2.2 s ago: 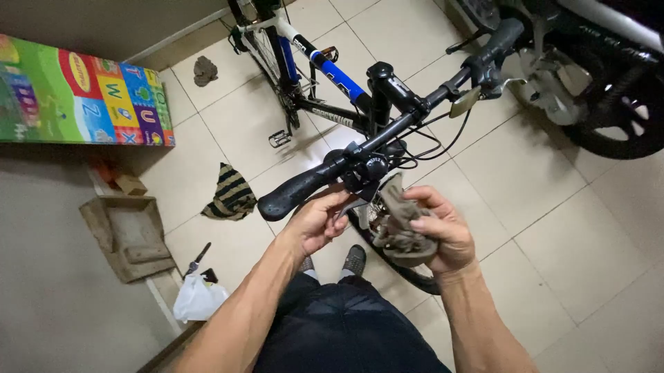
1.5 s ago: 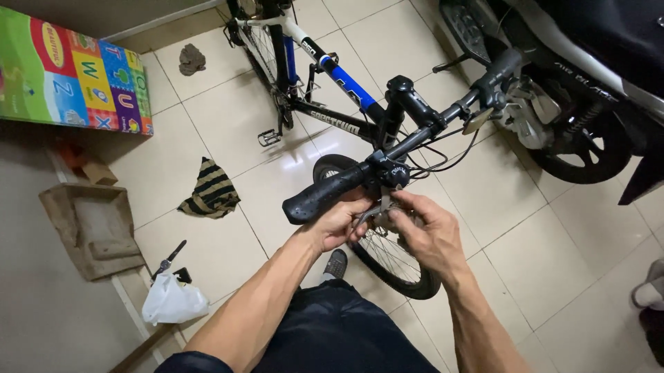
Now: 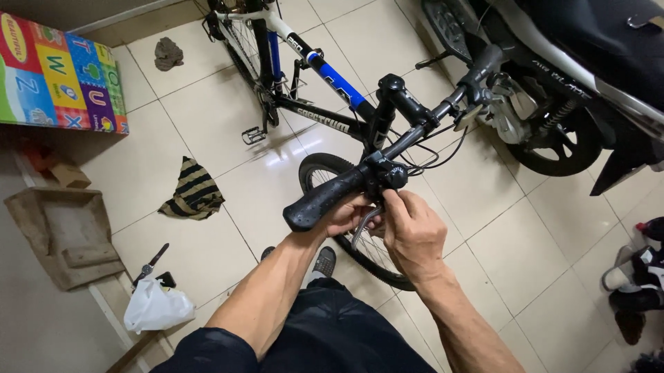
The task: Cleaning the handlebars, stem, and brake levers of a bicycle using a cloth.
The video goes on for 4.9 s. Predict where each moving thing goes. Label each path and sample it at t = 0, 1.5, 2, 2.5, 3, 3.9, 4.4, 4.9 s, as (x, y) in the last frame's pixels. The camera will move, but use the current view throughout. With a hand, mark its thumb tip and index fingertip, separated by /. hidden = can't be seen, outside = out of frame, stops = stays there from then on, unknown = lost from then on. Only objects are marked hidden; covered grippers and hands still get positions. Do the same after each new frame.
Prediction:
gray-brown cleaning cloth: (380, 226) (385, 223) (383, 230) (388, 230) (395, 237) (428, 236) (435, 237) (437, 234)
blue, white and black bicycle: (379, 128) (378, 123) (378, 124) (378, 126) (379, 126) (388, 123) (395, 123) (394, 122)
left hand: (376, 197)/(384, 197) (371, 199)/(382, 180) (343, 187)/(366, 184) (371, 207)/(371, 197) (377, 203)/(377, 202) (414, 203)/(413, 198) (422, 203)/(418, 202) (423, 199)/(419, 200)
right hand: (390, 202)/(384, 196) (383, 202)/(393, 190) (387, 208)/(394, 196) (396, 200)/(398, 194) (404, 200)/(406, 195) (435, 207)/(437, 201) (442, 206)/(444, 201) (440, 205)/(442, 199)

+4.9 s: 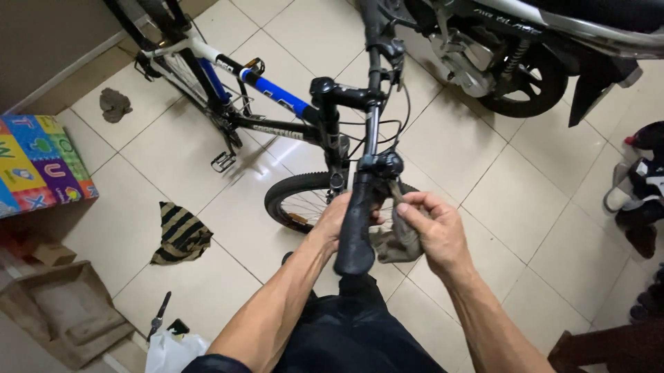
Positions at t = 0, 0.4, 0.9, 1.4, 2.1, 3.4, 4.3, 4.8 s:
gray-brown cleaning cloth: (400, 234) (414, 231) (417, 221) (421, 217) (447, 190) (476, 192) (408, 191) (402, 187)
blue, white and black bicycle: (330, 128) (341, 128) (331, 121) (328, 123) (332, 121) (335, 120) stops
left hand: (381, 200)/(378, 200) (378, 203)/(373, 193) (363, 188)/(363, 179) (354, 181)/(355, 175) (356, 192)/(358, 188) (353, 199)/(360, 187) (354, 203)/(368, 187) (365, 189)/(377, 179)
right hand: (395, 205)/(398, 197) (399, 208)/(398, 199) (400, 206)/(396, 198) (408, 204)/(406, 202) (434, 176)/(429, 173) (484, 179)/(481, 179) (413, 201)/(395, 181) (406, 180)/(398, 177)

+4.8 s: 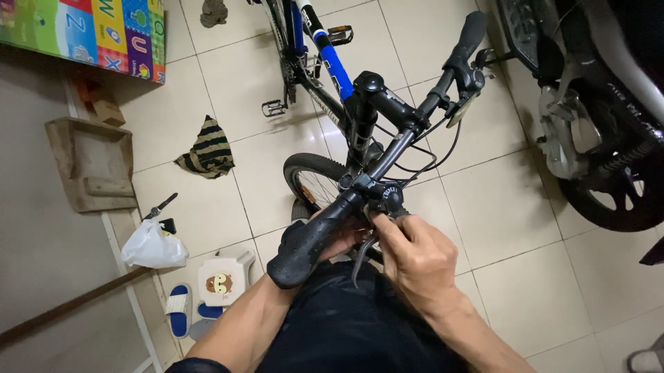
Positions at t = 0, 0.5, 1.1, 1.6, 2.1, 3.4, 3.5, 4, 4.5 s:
gray-brown cleaning cloth: (378, 226) (372, 223) (372, 217) (373, 250) (374, 243) (366, 243) (367, 244) (372, 233) (376, 237)
right hand: (386, 222)/(378, 214) (372, 228)/(370, 208) (376, 218)/(370, 213) (375, 233)/(371, 206) (379, 216)/(382, 217) (364, 230)/(371, 203) (364, 232)/(372, 207) (376, 225)/(376, 212) (372, 236)/(383, 221)

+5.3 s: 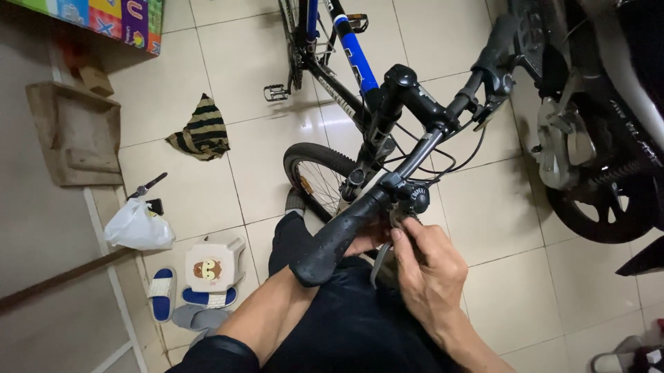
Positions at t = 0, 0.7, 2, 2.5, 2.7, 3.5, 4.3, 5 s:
gray-brown cleaning cloth: (394, 249) (398, 240) (402, 241) (401, 240) (403, 242) (405, 245) (408, 255) (413, 265)
left hand: (374, 203)/(391, 208) (377, 197)/(394, 201) (373, 202)/(387, 206) (374, 202)/(387, 205) (372, 205)/(386, 209) (372, 208)/(384, 211) (368, 207)/(379, 209) (370, 198)/(378, 199)
right hand: (397, 234)/(400, 223) (404, 232)/(408, 222) (404, 233)/(406, 225) (404, 234)/(405, 223) (405, 234)/(405, 223) (405, 236)/(406, 222) (416, 240)/(414, 228) (418, 244)/(412, 238)

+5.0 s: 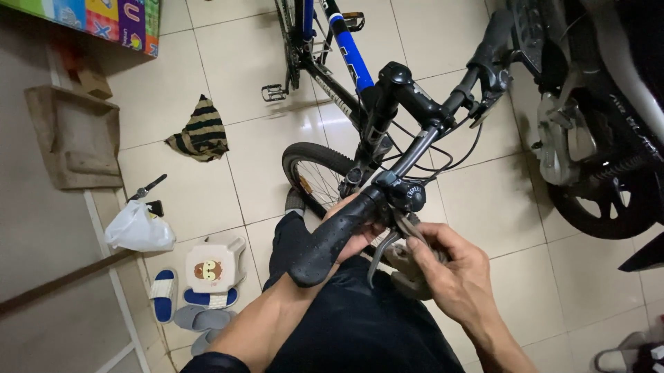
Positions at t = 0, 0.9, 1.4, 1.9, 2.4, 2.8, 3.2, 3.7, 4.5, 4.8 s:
gray-brown cleaning cloth: (409, 263) (403, 263) (402, 262) (405, 254) (417, 265) (404, 254) (407, 254) (401, 251) (430, 277) (459, 286)
left hand: (367, 196)/(374, 197) (366, 220)/(376, 216) (362, 209)/(366, 198) (345, 192)/(353, 187) (349, 208)/(358, 203) (336, 196)/(339, 191) (330, 193)/(334, 192) (334, 177)/(336, 171) (365, 214)/(373, 207) (364, 201)/(383, 200)
right hand: (413, 242)/(408, 236) (406, 236)/(399, 234) (405, 236)/(404, 229) (409, 240)/(427, 232) (418, 252)/(418, 236) (405, 238)/(410, 225) (398, 241)/(409, 230) (399, 234)/(409, 223) (424, 276)/(428, 273) (458, 284)/(458, 275)

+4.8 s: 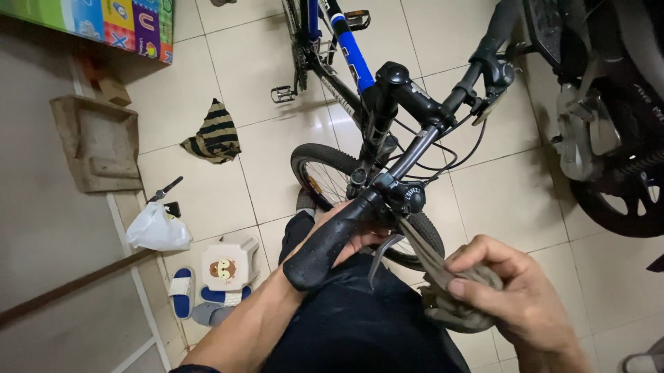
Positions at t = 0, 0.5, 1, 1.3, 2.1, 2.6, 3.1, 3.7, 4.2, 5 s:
gray-brown cleaning cloth: (454, 290) (479, 231) (432, 189) (418, 187) (377, 182) (378, 181) (355, 196) (483, 235) (384, 248) (383, 240)
blue, white and black bicycle: (381, 114) (383, 115) (386, 119) (387, 118) (387, 114) (384, 117) (386, 121) (396, 147) (390, 131) (389, 126)
left hand: (364, 204)/(383, 202) (317, 183)/(366, 189) (351, 255)/(350, 205) (363, 260)/(351, 209) (361, 262)/(342, 195) (354, 236)/(345, 204) (324, 201)/(339, 196) (385, 267)/(404, 236) (383, 245)/(355, 204) (360, 224)/(347, 206)
right hand: (453, 288)/(453, 279) (507, 271)/(499, 197) (443, 181)/(443, 172) (405, 191)/(411, 182) (371, 185)/(368, 171) (373, 200)/(368, 191) (345, 190)/(343, 191) (585, 206)/(578, 209) (411, 248)/(411, 249) (397, 230)/(399, 233)

